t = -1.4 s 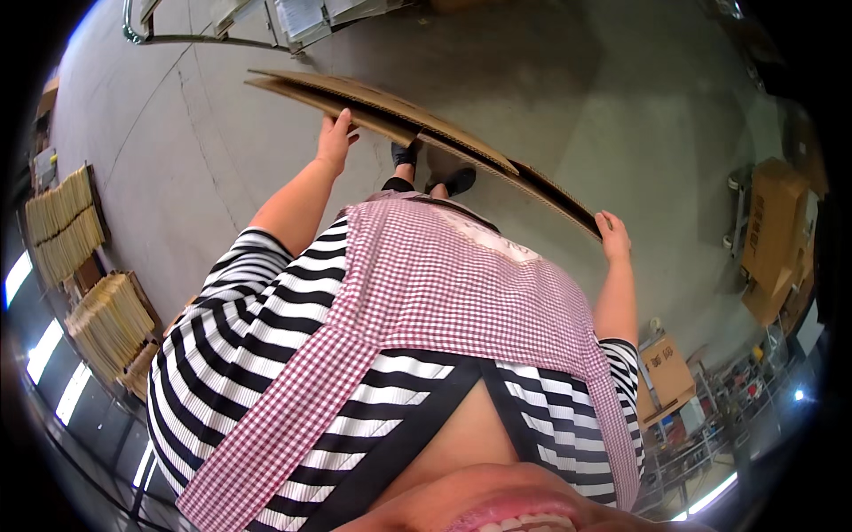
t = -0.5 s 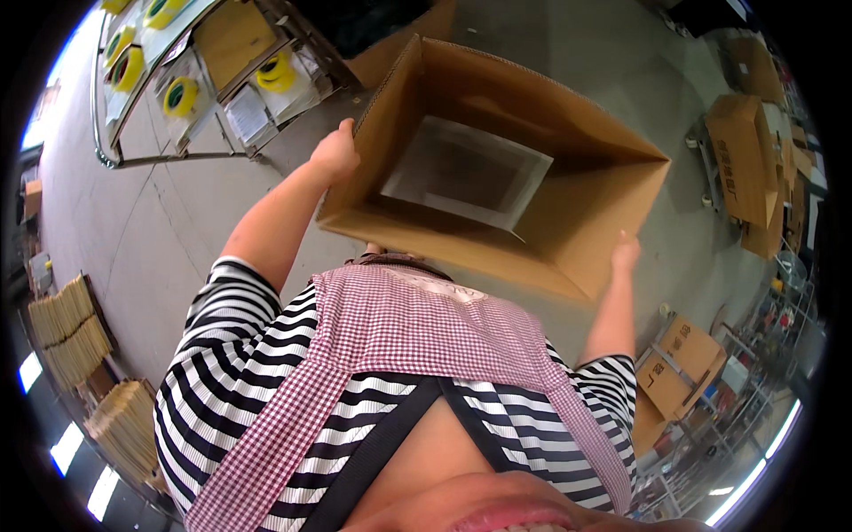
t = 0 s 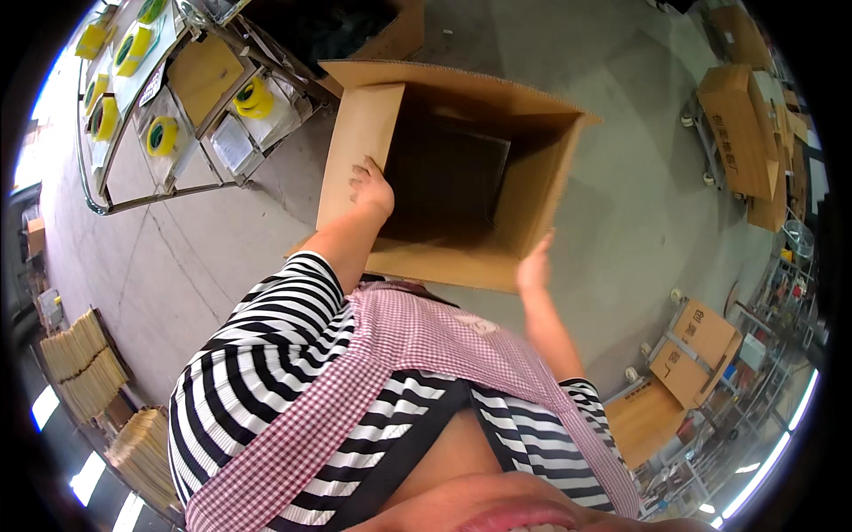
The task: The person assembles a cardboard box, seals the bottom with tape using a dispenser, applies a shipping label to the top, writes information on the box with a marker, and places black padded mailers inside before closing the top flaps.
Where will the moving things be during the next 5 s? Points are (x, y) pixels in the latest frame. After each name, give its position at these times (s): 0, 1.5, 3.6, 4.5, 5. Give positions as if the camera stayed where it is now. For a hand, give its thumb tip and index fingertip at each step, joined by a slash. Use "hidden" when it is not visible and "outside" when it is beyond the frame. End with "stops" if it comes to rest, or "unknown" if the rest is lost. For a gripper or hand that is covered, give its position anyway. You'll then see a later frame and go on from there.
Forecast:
large brown cardboard box: (446, 173) (439, 181) (430, 183) (444, 161) (443, 190)
red tape dispenser with yellow roll: hidden hidden hidden (139, 91) (430, 156)
left hand: (377, 182)/(363, 158) (343, 154)/(333, 150) (378, 146)/(374, 141) (398, 149)/(394, 140) (387, 151)/(384, 134)
right hand: (532, 261)/(553, 232) (447, 215)/(460, 183) (231, 104)/(217, 86) (139, 85)/(131, 72) (435, 170)/(441, 147)

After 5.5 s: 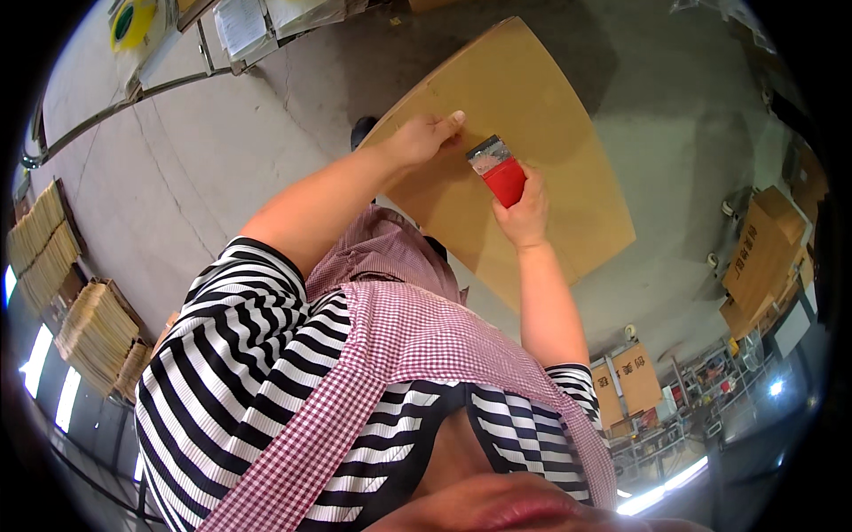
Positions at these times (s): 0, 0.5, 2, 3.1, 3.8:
red tape dispenser with yellow roll: (498, 173) (502, 175) (492, 157) (553, 250) (588, 281)
left hand: (463, 121)/(465, 124) (484, 146)/(485, 155) (433, 135)/(442, 63) (514, 242)/(543, 210) (507, 233)/(534, 198)
right hand: (498, 194)/(519, 162) (500, 195)/(522, 163) (503, 193)/(500, 146) (562, 282)/(567, 249) (584, 300)/(594, 278)

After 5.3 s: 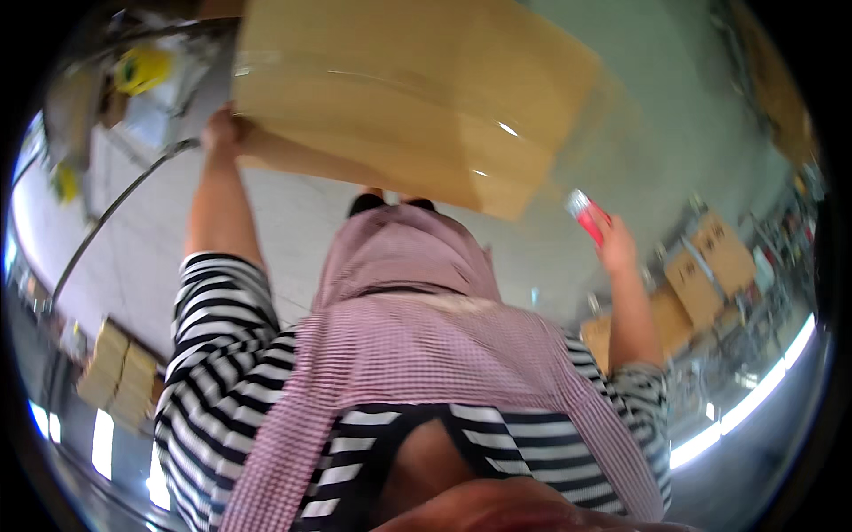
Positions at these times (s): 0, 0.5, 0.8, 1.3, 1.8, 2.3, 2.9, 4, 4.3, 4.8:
red tape dispenser with yellow roll: (588, 217) (570, 194) (558, 238) (477, 226) (461, 226) (550, 251) (548, 251) (557, 266) (552, 285) (534, 255)
left hand: (236, 100)/(240, 98) (224, 94)/(220, 91) (456, 164)/(460, 167) (440, 195)/(457, 190) (413, 192)/(415, 192) (244, 138)/(244, 139) (245, 131)/(248, 130) (484, 232)/(464, 232) (565, 234)/(545, 247) (608, 130)/(600, 125)
right hand: (596, 249)/(587, 215) (575, 219)/(572, 187) (560, 264)/(569, 228) (487, 250)/(485, 228) (482, 250)/(461, 228) (562, 273)/(553, 241) (557, 275)/(551, 243) (554, 276)/(585, 256) (540, 296)/(582, 280) (512, 271)/(550, 255)

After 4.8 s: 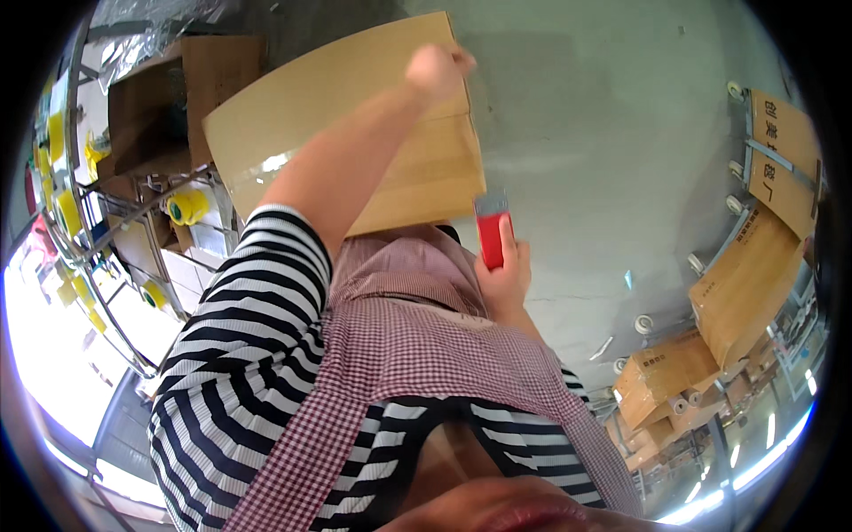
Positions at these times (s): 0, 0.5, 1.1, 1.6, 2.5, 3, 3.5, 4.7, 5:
red tape dispenser with yellow roll: (494, 230) (494, 260) (497, 250) (502, 259) (497, 235) (416, 218) (455, 234) (286, 246) (254, 241)
left hand: (471, 67)/(468, 68) outside/(442, 1) (491, 126)/(487, 111) (474, 104)/(469, 96) (492, 97)/(485, 113) (381, 113)/(385, 116) (375, 11)/(372, 8) (280, 207)/(291, 212) (249, 209)/(262, 213)
right hand: (485, 257)/(508, 221) (484, 283)/(504, 252) (486, 277)/(505, 244) (500, 268)/(516, 247) (486, 260)/(516, 229) (413, 248)/(423, 209) (455, 252)/(466, 220) (294, 270)/(287, 242) (264, 264)/(251, 237)

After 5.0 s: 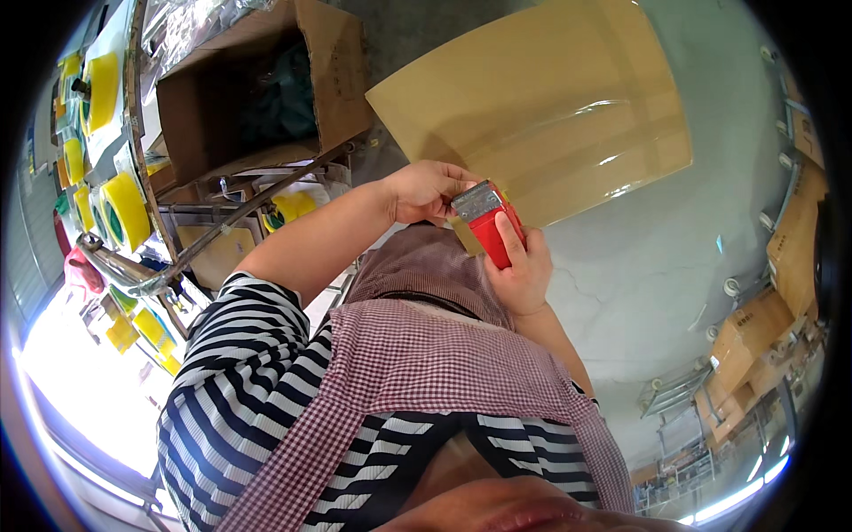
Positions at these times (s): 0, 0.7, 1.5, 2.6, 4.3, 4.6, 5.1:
red tape dispenser with yellow roll: (489, 222) (544, 256) (511, 262) (484, 284) (591, 202) (570, 193) (652, 303)
left hand: (474, 181)/(485, 188) (427, 50)/(427, 52) (492, 218)/(498, 235) (356, 83)/(354, 80) (565, 139)/(570, 160) (556, 143)/(558, 153) (432, 35)/(429, 35)
right hand: (494, 252)/(499, 214) (545, 280)/(552, 246) (507, 287)/(523, 254) (481, 307)/(492, 273) (592, 228)/(615, 198) (578, 225)/(594, 180) (653, 322)/(657, 295)

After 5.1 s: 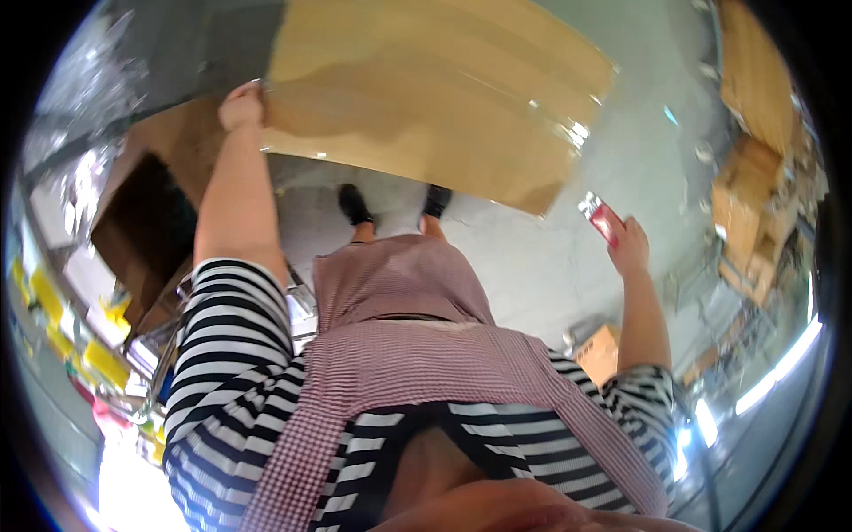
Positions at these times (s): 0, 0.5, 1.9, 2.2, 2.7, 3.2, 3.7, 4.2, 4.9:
large brown cardboard box: (433, 86) (433, 86) (433, 86) (433, 86) (433, 86) (433, 86) (433, 86) (456, 86) (380, 111)
red tape dispenser with yellow roll: (602, 219) (587, 192) (567, 240) (563, 237) (559, 237) (585, 245) (552, 209) (554, 202) (550, 170)
left hand: (254, 84)/(254, 84) (246, 80)/(238, 78) (240, 140)/(249, 138) (239, 132)/(248, 131) (242, 126)/(258, 126) (241, 129)/(257, 125) (237, 135)/(260, 120) (274, 134)/(260, 143) (292, 220)/(274, 218)
right hand: (613, 239)/(603, 209) (600, 215)/(593, 185) (581, 262)/(571, 231) (576, 257)/(566, 229) (569, 261)/(566, 228) (592, 265)/(596, 235) (562, 221)/(556, 204) (564, 212)/(561, 198) (564, 186)/(568, 167)

